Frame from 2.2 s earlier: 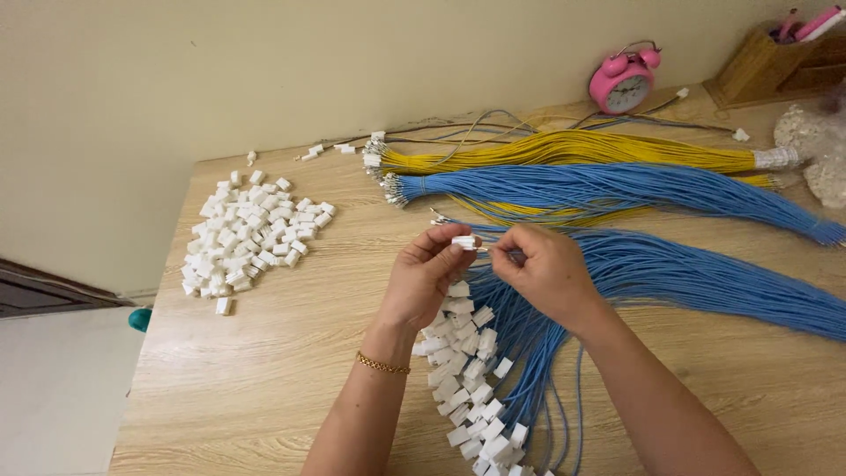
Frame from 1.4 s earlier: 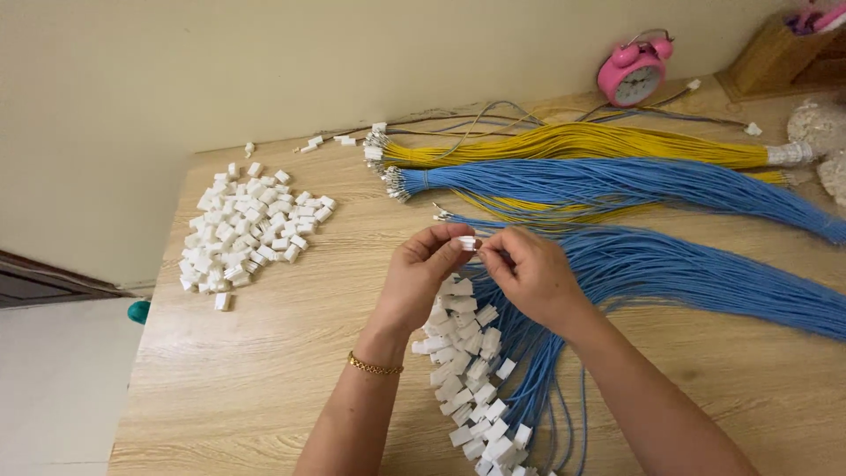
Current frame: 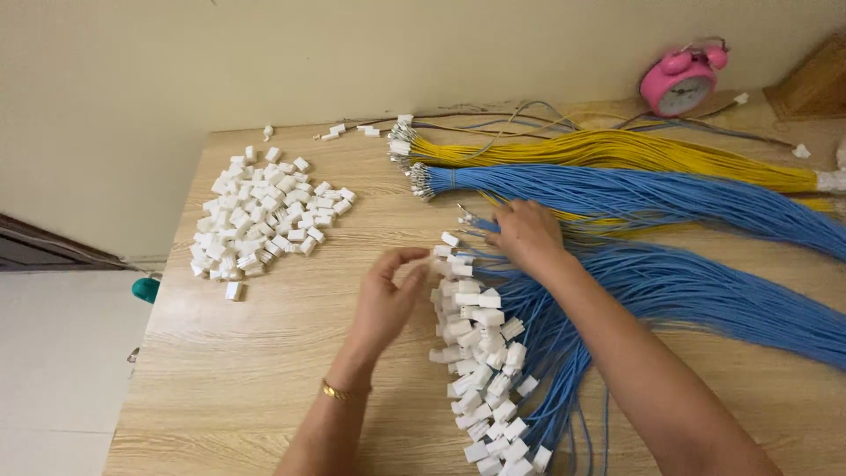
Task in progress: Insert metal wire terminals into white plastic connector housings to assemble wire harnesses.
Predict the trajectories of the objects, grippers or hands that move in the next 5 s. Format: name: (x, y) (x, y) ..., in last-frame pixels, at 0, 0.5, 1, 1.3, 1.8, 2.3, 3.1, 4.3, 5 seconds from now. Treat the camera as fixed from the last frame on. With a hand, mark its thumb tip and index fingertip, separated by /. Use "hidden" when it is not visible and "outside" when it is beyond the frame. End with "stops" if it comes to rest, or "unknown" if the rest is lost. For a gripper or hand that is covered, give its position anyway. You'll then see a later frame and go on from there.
white plastic connector housing: hidden hidden hidden (473, 232) (505, 253) (492, 232) (494, 233) hidden hidden
white plastic connector housing: (348, 194) (348, 194) (348, 194) (348, 194) (348, 194) (348, 194) (348, 194) (348, 194) (435, 215)
small bunch of blue wires: (489, 226) (505, 200) (518, 210) (532, 239) (551, 245) (550, 252) (552, 254) (554, 245) (543, 237)
left hand: (424, 267)/(425, 251) (345, 207)/(338, 200) (365, 209)/(355, 202) (477, 241)/(480, 220) (500, 239)/(510, 236) (473, 227)/(488, 220) (474, 228)/(489, 226) (393, 226)/(394, 224) (433, 219)/(429, 202)
right hand: (488, 241)/(498, 223) (508, 210)/(516, 210) (513, 220)/(516, 217) (522, 251)/(530, 252) (535, 251)/(537, 249) (529, 255)/(527, 255) (529, 258)/(537, 261) (540, 251)/(524, 255) (531, 249)/(524, 251)

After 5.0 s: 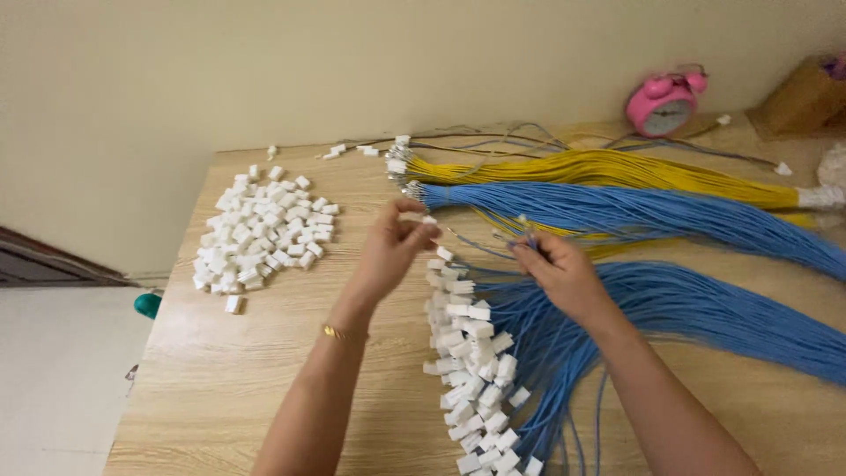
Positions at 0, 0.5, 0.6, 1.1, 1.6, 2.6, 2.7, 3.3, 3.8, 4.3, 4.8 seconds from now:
white plastic connector housing: (428, 221) (501, 251) (502, 256) (488, 250) (490, 250) (496, 260) (495, 258) hidden hidden hidden hidden
small bunch of blue wires: (531, 241) (533, 254) (537, 253) (542, 247) (543, 251) (530, 264) (529, 264) (544, 246) (529, 247) (553, 254) (552, 263)
left hand: (427, 225)/(423, 209) (491, 245)/(500, 235) (491, 251)/(498, 245) (478, 249)/(489, 230) (476, 250)/(485, 237) (485, 257)/(498, 246) (484, 256)/(498, 246) (345, 209)/(333, 189) (364, 201)/(355, 193) (469, 226)/(487, 222) (479, 232)/(496, 232)
right hand: (520, 252)/(514, 255) (522, 261)/(515, 264) (526, 258)/(517, 262) (523, 251)/(522, 255) (522, 255)/(521, 254) (509, 268)/(517, 267) (508, 267)/(517, 268) (530, 256)/(519, 249) (515, 253)/(510, 248) (533, 255)/(535, 263) (529, 262)/(535, 262)

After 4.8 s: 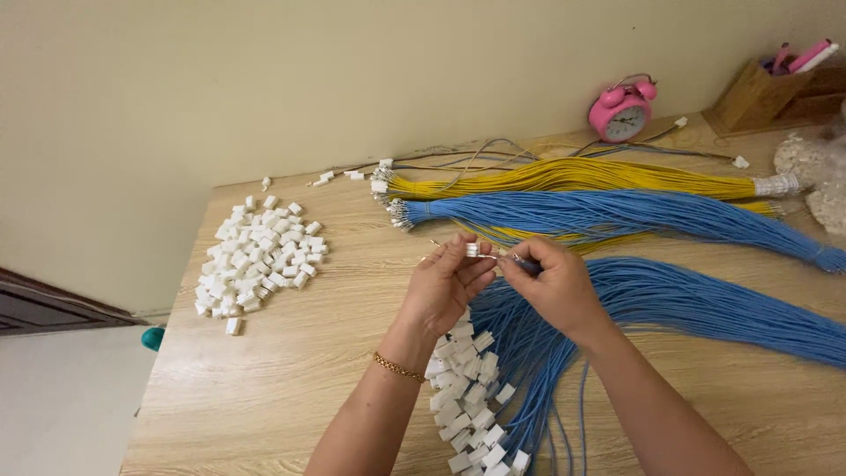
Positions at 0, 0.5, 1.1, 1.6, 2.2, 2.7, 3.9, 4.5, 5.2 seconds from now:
white plastic connector housing: (472, 249) (485, 261) (471, 298) hidden hidden hidden hidden hidden hidden
left hand: (455, 239)/(472, 238) (472, 248)/(483, 253) (327, 257)/(312, 246) (315, 258)/(316, 258) (362, 241)/(356, 238) (449, 243)/(457, 242) (450, 247)/(462, 237) (455, 248)/(464, 241) (468, 254)/(475, 246)
right hand: (503, 264)/(509, 263) (492, 270)/(496, 267) (490, 267)/(487, 262) (511, 251)/(504, 258) (508, 265)/(509, 252) (501, 264)/(501, 268) (495, 266)/(500, 277) (495, 266)/(505, 276) (492, 265)/(503, 270)

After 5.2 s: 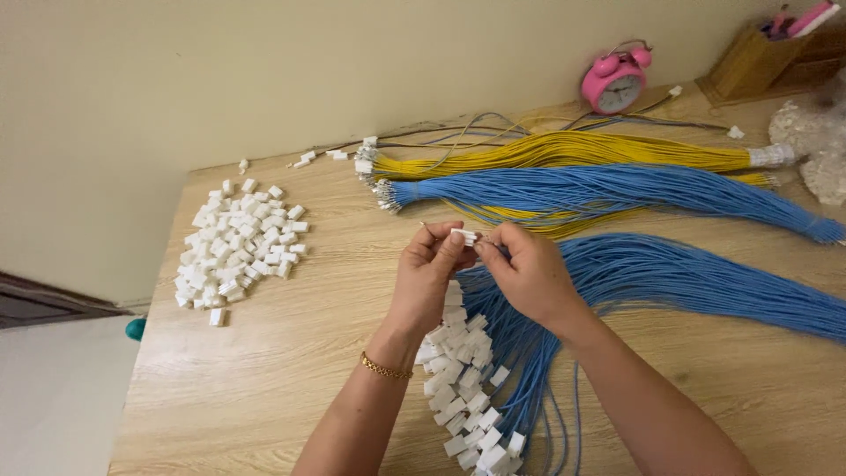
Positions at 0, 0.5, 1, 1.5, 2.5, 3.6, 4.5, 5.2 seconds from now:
blue wire with metal terminal: (445, 239) (445, 239) (445, 239) (445, 239) hidden hidden (450, 234) (470, 211)
left hand: (454, 236)/(462, 227) (453, 244)/(459, 236) (453, 247)/(455, 234) (292, 271)/(284, 269) (436, 228)/(446, 215) (452, 237)/(456, 228) (386, 252)/(385, 243) (301, 256)/(292, 249)
right hand: (480, 246)/(491, 251) (478, 255)/(488, 255) (474, 259)/(485, 260) (488, 248)/(489, 231) (482, 246)/(485, 244) (479, 250)/(487, 248) (463, 237)/(470, 232) (473, 223)/(475, 216)

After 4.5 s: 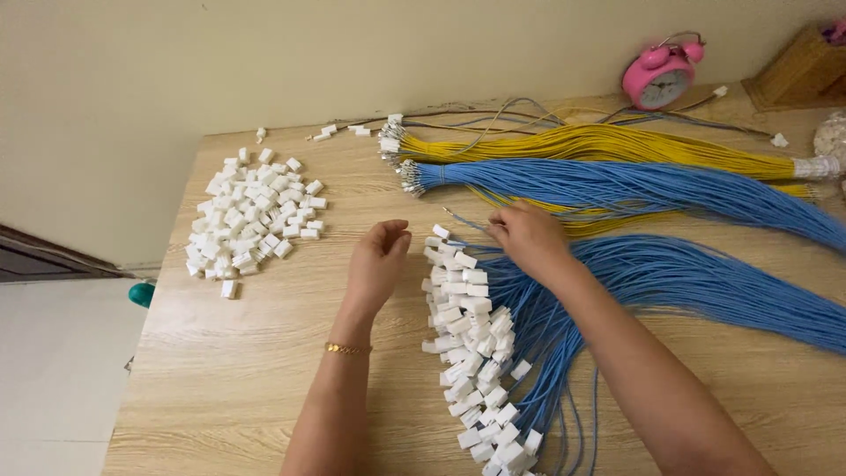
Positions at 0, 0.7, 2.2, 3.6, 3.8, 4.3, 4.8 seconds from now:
white plastic connector housing: hidden hidden (472, 219) (479, 224) (479, 226) (446, 227) (444, 225)
blue wire with metal terminal: (473, 225) (496, 203) (510, 226) (503, 236) (500, 236) (478, 242) (473, 249)
left hand: (406, 239)/(406, 229) (318, 235)/(309, 227) (466, 225)/(469, 203) (476, 223)/(481, 208) (475, 223)/(483, 209) (440, 231)/(442, 217) (440, 292)/(443, 264)
right hand: (488, 229)/(495, 224) (502, 216)/(503, 209) (511, 228)/(514, 232) (502, 236)/(507, 232) (497, 236)/(502, 234) (492, 252)/(489, 239) (515, 272)/(508, 260)

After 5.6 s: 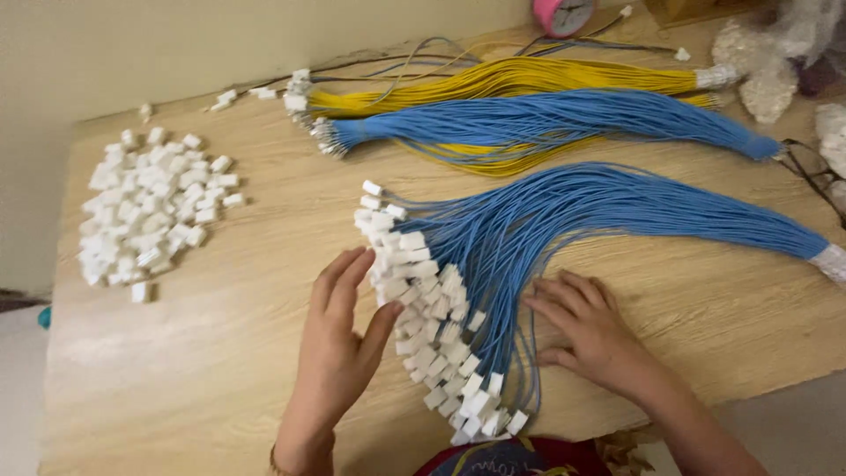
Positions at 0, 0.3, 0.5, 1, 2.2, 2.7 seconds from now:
gray wires with white connectors: (407, 61) (407, 61) (407, 61) (407, 61) (392, 42) (395, 57)
left hand: (401, 309)/(370, 252) (449, 355)/(405, 275) (438, 329)/(397, 263) (384, 274)/(347, 224) (294, 59)/(295, 58) (293, 76)/(286, 57)
right hand: (536, 363)/(522, 295) (495, 339)/(497, 280) (474, 328)/(477, 271) (484, 235)/(475, 209) (465, 159)/(458, 139) (464, 165)/(459, 144)

